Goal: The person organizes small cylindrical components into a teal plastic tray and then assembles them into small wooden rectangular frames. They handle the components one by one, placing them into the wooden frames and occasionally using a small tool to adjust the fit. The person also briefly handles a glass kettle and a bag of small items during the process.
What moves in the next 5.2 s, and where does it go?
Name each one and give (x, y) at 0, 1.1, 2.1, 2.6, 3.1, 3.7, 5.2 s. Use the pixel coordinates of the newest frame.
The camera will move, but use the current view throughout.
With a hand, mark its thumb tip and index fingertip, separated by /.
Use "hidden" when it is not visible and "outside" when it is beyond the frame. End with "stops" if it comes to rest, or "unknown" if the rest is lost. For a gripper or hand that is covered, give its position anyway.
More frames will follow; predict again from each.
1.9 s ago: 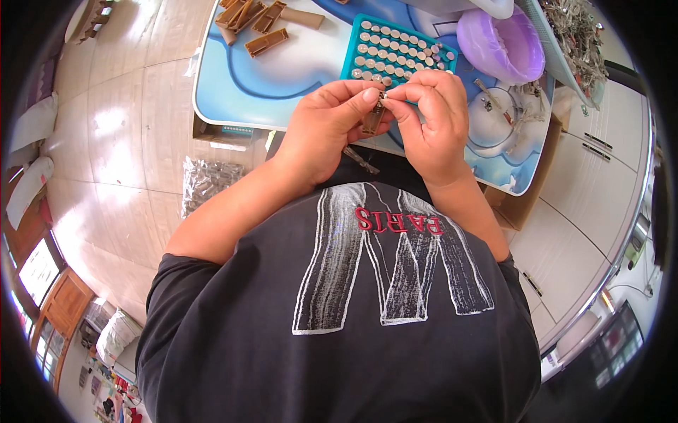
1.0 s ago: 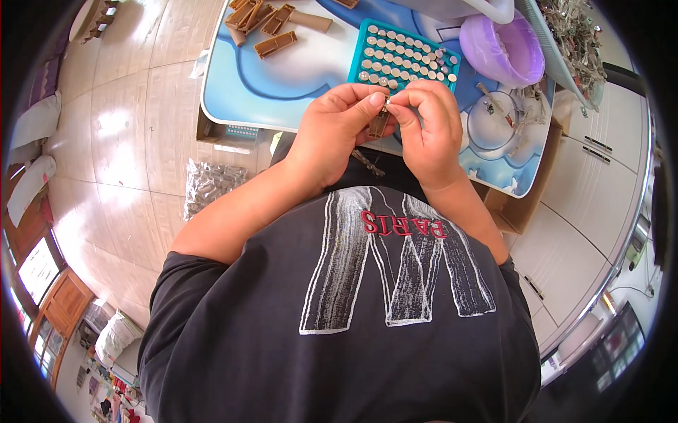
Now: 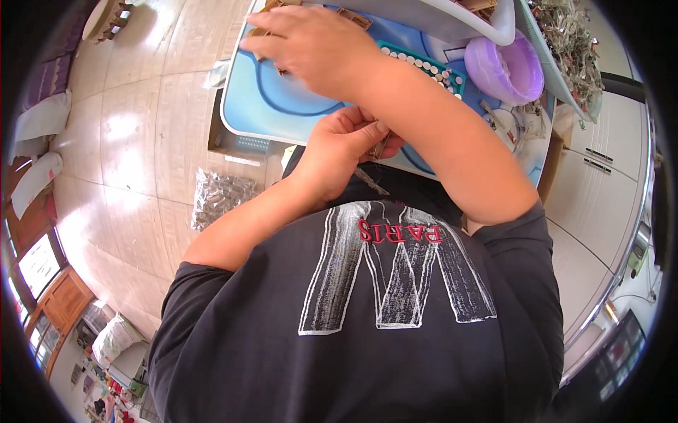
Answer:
brown plastic housing shell with circuit: (375, 146) (371, 124) (398, 133) (406, 128) (404, 133) (419, 140) (428, 140)
brown plastic cover shell: hidden hidden (466, 155) (435, 136) (414, 136) (422, 139) (430, 139)
bundled wire light string: (371, 182) (369, 177) (393, 182) (400, 179) (398, 183) hidden (384, 185)
left hand: (384, 122)/(394, 122) (372, 106)/(383, 107) (397, 107)/(413, 108) (390, 101)/(415, 102) (399, 106)/(424, 113) (425, 154)/(414, 100) (425, 136)/(435, 125)
right hand: (283, 51)/(259, 41) (303, 18)/(308, 13) (458, 170)/(477, 139) (419, 159)/(453, 110) (403, 159)/(428, 107) (426, 143)/(427, 126) (492, 56)/(490, 49)

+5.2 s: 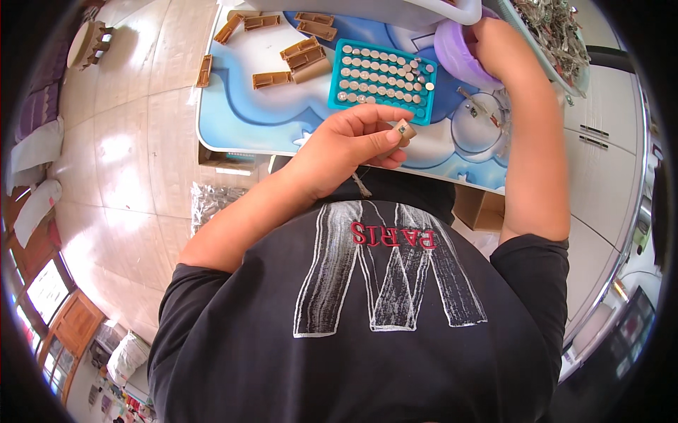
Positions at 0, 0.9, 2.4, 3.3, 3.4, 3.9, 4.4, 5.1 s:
brown plastic housing shell with circuit: (402, 134) (385, 130) (385, 134) (390, 140) (392, 141) (398, 168) (468, 156) (567, 196)
brown plastic cover shell: (404, 133) (388, 132) (388, 134) (393, 141) (394, 143) (399, 168) (468, 156) (567, 196)
bundled wire light string: (361, 185) (375, 182) (371, 187) (375, 192) (375, 193) (370, 199) (406, 179) (535, 173)
brown plastic half shell: (306, 58) (306, 58) (306, 58) (306, 58) (306, 58) (306, 58) (279, 62) hidden
left hand: (397, 131)/(409, 118) (383, 112)/(403, 118) (387, 114)/(403, 125) (387, 118)/(405, 135) (391, 121)/(409, 135) (394, 129)/(391, 130) (270, 60)/(235, 36) (306, 78)/(304, 52)
right hand: (466, 39)/(464, 32) (424, 138)/(427, 127) (412, 139)/(421, 132) (412, 140)/(419, 135) (414, 141)/(420, 135) (421, 152)/(411, 137) (491, 146)/(476, 132) (579, 201)/(575, 191)

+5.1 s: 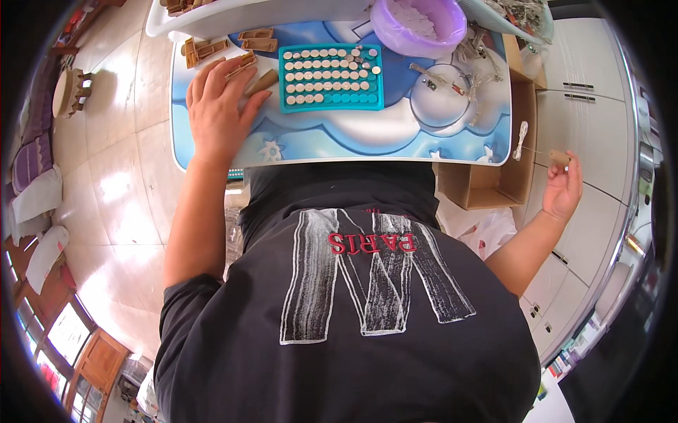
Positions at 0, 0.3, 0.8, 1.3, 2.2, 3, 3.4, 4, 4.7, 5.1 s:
brown plastic housing shell: (264, 81) (264, 81) (257, 72) (218, 80) (397, 107) (333, 111) (332, 110) (338, 120) (359, 116) (359, 117)
bundled wire light string with circuit board: (429, 76) (429, 76) (429, 76) hidden hidden (346, 177) (330, 182) (350, 174) (319, 177) (323, 183)
left hand: (262, 91)/(254, 67) (260, 87)/(255, 66) (252, 83)/(247, 65) (203, 84)/(222, 59) (422, 116)/(421, 108) (366, 113)/(367, 120) (366, 116)/(362, 124) (368, 121)/(374, 111) (346, 104)/(362, 93) (345, 109)/(360, 88)
right hand: (572, 162)/(566, 152) (514, 166)/(519, 164) (460, 108)/(462, 99) (511, 73)/(504, 71) (522, 105)/(509, 104) (383, 124)/(387, 114) (383, 119)/(389, 113) (397, 98)/(403, 97) (372, 98)/(378, 93) (372, 103)/(376, 98)

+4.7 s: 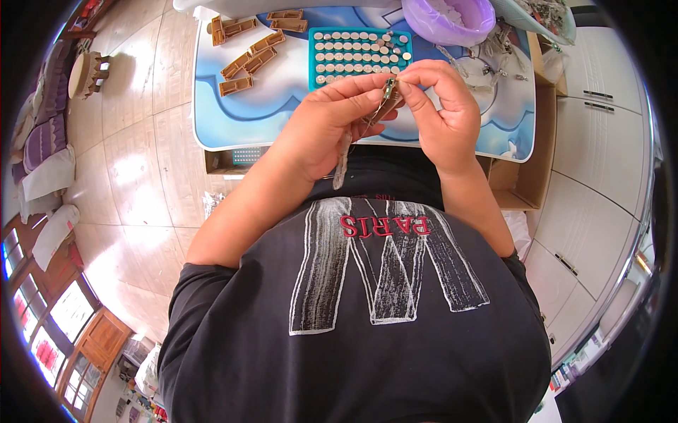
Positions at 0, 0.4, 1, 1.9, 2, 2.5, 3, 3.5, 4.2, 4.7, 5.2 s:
brown plastic housing shell: (386, 104) (386, 104) (382, 108) (356, 79) (358, 80) (358, 85) (359, 89) (358, 91) (359, 96) (363, 109) (364, 108)
bundled wire light string with circuit board: (341, 164) (345, 170) (339, 168) (381, 123) (382, 123) (374, 139) (364, 133) (365, 140) (375, 147) (369, 156) (369, 157)
silver button battery: hidden hidden hidden hidden hidden hidden hidden hidden (395, 71) (398, 60) (368, 92)
left hand: (374, 91)/(389, 81) (373, 95)/(388, 76) (370, 89)/(383, 79) (348, 73)/(344, 57) (347, 73)/(345, 59) (349, 76)/(350, 64) (347, 76)/(353, 65) (346, 79)/(351, 68) (345, 83)/(357, 72) (352, 97)/(362, 88) (353, 97)/(362, 88)
right hand: (400, 86)/(406, 82) (400, 91)/(405, 86) (396, 95)/(399, 89) (376, 111)/(396, 81) (379, 110)/(396, 83) (371, 113)/(364, 101) (364, 119)/(363, 105) (364, 123)/(363, 105) (371, 112)/(367, 99) (407, 75)/(410, 66) (377, 101)/(384, 92)

